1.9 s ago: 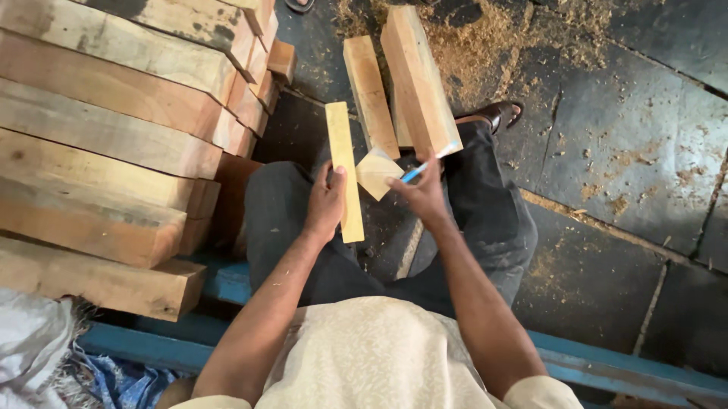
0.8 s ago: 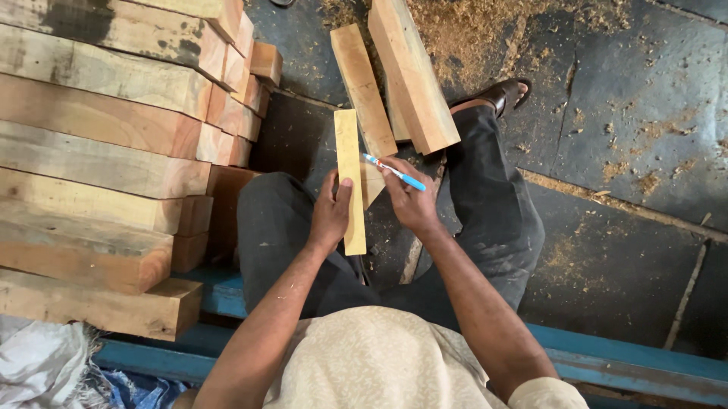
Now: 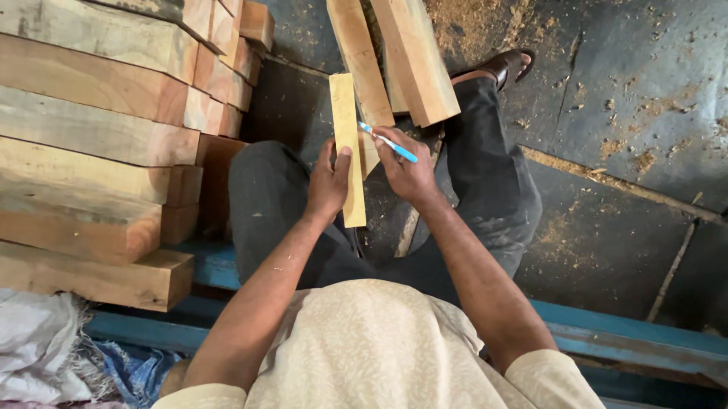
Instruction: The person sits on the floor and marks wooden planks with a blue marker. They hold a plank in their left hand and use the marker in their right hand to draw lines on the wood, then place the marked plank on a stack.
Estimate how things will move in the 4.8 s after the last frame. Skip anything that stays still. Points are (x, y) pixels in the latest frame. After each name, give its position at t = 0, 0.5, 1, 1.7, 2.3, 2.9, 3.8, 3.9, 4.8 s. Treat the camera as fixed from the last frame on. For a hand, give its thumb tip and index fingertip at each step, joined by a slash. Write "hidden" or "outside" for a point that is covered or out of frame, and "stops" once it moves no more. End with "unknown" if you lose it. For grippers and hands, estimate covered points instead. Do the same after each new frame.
thin yellow wooden strip: (348, 150) (346, 147) (348, 155) (288, 142) (269, 137) (307, 144) (322, 155) stops
blue and white marker: (388, 142) (391, 182) (383, 107) (359, 118) (343, 125) (382, 130) (385, 133) (375, 138) (365, 142)
square-ended wooden block: (367, 152) (367, 152) (367, 152) (371, 167) (341, 164) (347, 144) (340, 153) stops
left hand: (345, 149)/(344, 137) (346, 146)/(340, 135) (346, 153)/(341, 141) (275, 134)/(289, 131) (254, 133)/(270, 130) (299, 142)/(303, 133) (319, 153)/(316, 144) stops
right hand: (379, 142)/(376, 131) (376, 180)/(375, 169) (372, 113)/(376, 128) (359, 137)/(360, 145) (324, 156)/(342, 116) (335, 171)/(347, 143) (377, 131)/(371, 121) (367, 136)/(362, 126) (355, 142)/(354, 127)

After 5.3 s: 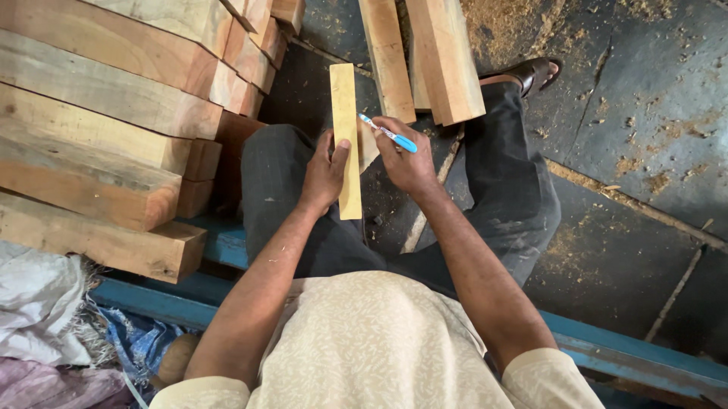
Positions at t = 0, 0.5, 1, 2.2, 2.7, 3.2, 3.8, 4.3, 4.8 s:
blue and white marker: (389, 133) (387, 162) (392, 128) (402, 135) (413, 129) (405, 131) (403, 132) (401, 128) (397, 165)
right hand: (379, 134)/(377, 120) (374, 161)/(372, 153) (376, 134)/(376, 133) (376, 148)/(391, 131) (406, 124)/(400, 116) (394, 128)/(392, 117) (392, 130)/(391, 119) (391, 127)/(390, 118) (385, 165)/(384, 155)

